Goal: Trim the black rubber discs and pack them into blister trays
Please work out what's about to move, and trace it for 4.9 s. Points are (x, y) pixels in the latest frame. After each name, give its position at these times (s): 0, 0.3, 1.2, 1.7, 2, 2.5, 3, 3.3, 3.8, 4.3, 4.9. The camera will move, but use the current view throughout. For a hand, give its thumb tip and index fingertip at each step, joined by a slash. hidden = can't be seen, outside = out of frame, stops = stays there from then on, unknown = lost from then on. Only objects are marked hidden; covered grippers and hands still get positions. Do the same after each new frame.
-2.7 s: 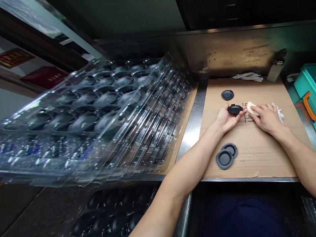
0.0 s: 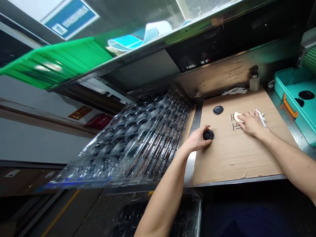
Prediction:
black rubber disc: hidden hidden outside (230, 123) (233, 117) (233, 117) (232, 123) (232, 118) (231, 119) (233, 121) (230, 119)
cream half-round sponge: (238, 117) (238, 118) (236, 116) (235, 115) (236, 113) (233, 113) (233, 119) (236, 112) (237, 119) (236, 114) (243, 118)
small white cloth: (261, 117) (261, 117) (261, 117) (261, 117) (261, 117) (261, 117) (261, 117) (261, 117) (261, 117) (261, 117) (252, 114)
left hand: (212, 142)/(212, 128) (214, 139)/(211, 121) outside (230, 116)/(232, 114) (228, 110)/(235, 111) (229, 112)/(238, 108) (230, 113)/(238, 112) (228, 113)/(237, 113) (230, 113)/(235, 111) (231, 114)/(237, 112) (223, 112)/(234, 112)

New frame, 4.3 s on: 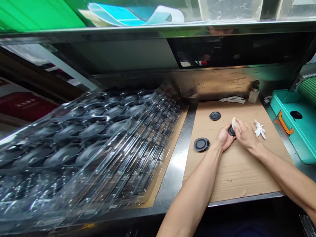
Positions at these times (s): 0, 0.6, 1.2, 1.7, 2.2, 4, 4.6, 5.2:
black rubber disc: (232, 131) (228, 129) (233, 132) (235, 134) (237, 137) (238, 137) (228, 130) (231, 130)
cream half-round sponge: (235, 124) (241, 129) stops
small white cloth: (260, 130) (252, 126) (244, 122) (237, 126) (237, 126) (239, 127) (252, 123) (250, 121)
left hand: (230, 123)/(237, 123) (222, 121)/(234, 122) (226, 122)/(239, 127) (231, 121)/(239, 132) (234, 121)/(241, 136) (234, 124)/(242, 135) (225, 125)/(235, 126) (227, 124)/(237, 126)
right hand: (235, 130)/(232, 122) (246, 121)/(246, 122) (246, 123)/(242, 121) (239, 130)/(237, 130) (239, 130)/(238, 131) (239, 131)/(238, 132) (249, 122)/(249, 122) (247, 122)/(246, 121)

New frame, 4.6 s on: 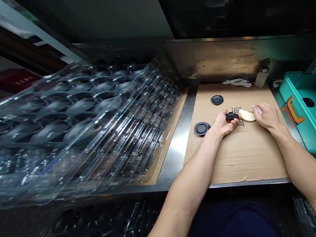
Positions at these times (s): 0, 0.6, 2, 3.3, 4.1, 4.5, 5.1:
black rubber disc: (232, 116) (234, 115) (243, 125) (236, 113) (228, 111) (234, 110) (238, 113)
cream half-round sponge: (247, 116) (247, 116) hidden (235, 117) (250, 115) (250, 115) (248, 112)
small white cloth: (258, 109) (257, 107) (245, 112) (276, 120) (269, 111) (267, 108) hidden
left hand: (229, 110)/(239, 112) (231, 109)/(242, 112) (240, 110)/(247, 125) (231, 109)/(240, 108) (221, 107)/(235, 105) (231, 102)/(234, 103) (244, 117)/(237, 102)
right hand: (255, 108)/(254, 108) (252, 107)/(252, 107) (244, 117)/(242, 121) (235, 120)/(233, 117) (260, 110)/(265, 105) (267, 108)/(265, 105) (246, 117)/(246, 111)

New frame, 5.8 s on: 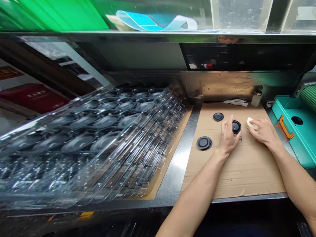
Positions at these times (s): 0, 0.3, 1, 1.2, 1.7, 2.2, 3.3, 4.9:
black rubber disc: (236, 127) (235, 126) (237, 136) (238, 137) (236, 136) (230, 131) (220, 117) (212, 117)
cream half-round sponge: (252, 124) (247, 132) stops
small white cloth: hidden (257, 131) (245, 128) (244, 132) (247, 131) (260, 124) (261, 125) hidden
left hand: (240, 130)/(233, 114) (239, 130)/(232, 114) (232, 122)/(241, 134) (234, 123)/(241, 138) (230, 124)/(240, 134) (225, 127)/(236, 128) (227, 119)/(216, 113) outside
right hand: (250, 128)/(249, 123) (258, 125)/(256, 124) (244, 128)/(241, 126) (240, 133)/(236, 134) (245, 128)/(242, 132) (258, 123)/(258, 127) (256, 124)/(255, 127) unknown

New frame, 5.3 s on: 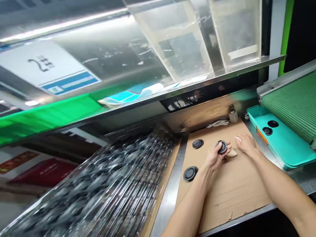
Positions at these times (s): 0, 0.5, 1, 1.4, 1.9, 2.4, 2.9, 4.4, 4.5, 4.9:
black rubber disc: (222, 147) (218, 152) (220, 154) (222, 157) (218, 154) (216, 152) stops
cream half-round sponge: (232, 153) (232, 153) (232, 153) (232, 153) (232, 153) (232, 153) (232, 153) (218, 145) (218, 147) (220, 144)
small white cloth: (238, 139) (225, 140) (215, 152) (219, 152) (214, 148) (206, 159) (208, 157) (237, 147) stops
left hand: (224, 142)/(225, 142) (213, 147)/(220, 146) (214, 144)/(225, 151) (219, 146)/(227, 154) (213, 148)/(221, 148) (213, 149)/(218, 146) stops
right hand: (237, 138)/(237, 139) (231, 138)/(232, 137) (223, 149)/(226, 152) (226, 150)/(229, 153) (223, 144)/(224, 145) (217, 156)/(216, 156) (218, 155)/(217, 155) (217, 152)/(217, 149) (217, 152)/(217, 148) (220, 150)/(219, 145)

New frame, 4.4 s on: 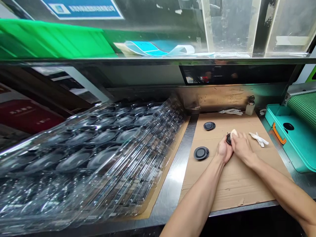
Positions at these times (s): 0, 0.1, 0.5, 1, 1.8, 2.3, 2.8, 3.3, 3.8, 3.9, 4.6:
cream half-round sponge: (234, 134) (233, 136) (236, 133) (237, 141) (231, 141) (231, 140) (238, 142) (238, 144) (233, 139) (233, 137) (246, 139)
small white cloth: (259, 139) (259, 139) (259, 139) (259, 139) (259, 139) (259, 139) (259, 139) (259, 139) (259, 139) (259, 139) (258, 132)
left hand: (226, 135)/(233, 133) (226, 135)/(233, 133) (227, 136)/(233, 134) (227, 134)/(234, 133) (225, 135)/(233, 133) (227, 136)/(233, 131) (228, 135)/(233, 132) (227, 135)/(233, 133) (226, 136)/(232, 133) (226, 137)/(233, 133) (234, 136)/(228, 128)
right hand: (231, 141)/(230, 138) (231, 141)/(230, 137) (234, 139)/(232, 135) (235, 139)/(234, 138) (234, 137)/(234, 133) (233, 137)/(233, 132) (236, 137)/(236, 138) (237, 139)/(237, 141) (235, 138)/(234, 138) (234, 137)/(234, 137) (253, 130)/(255, 132)

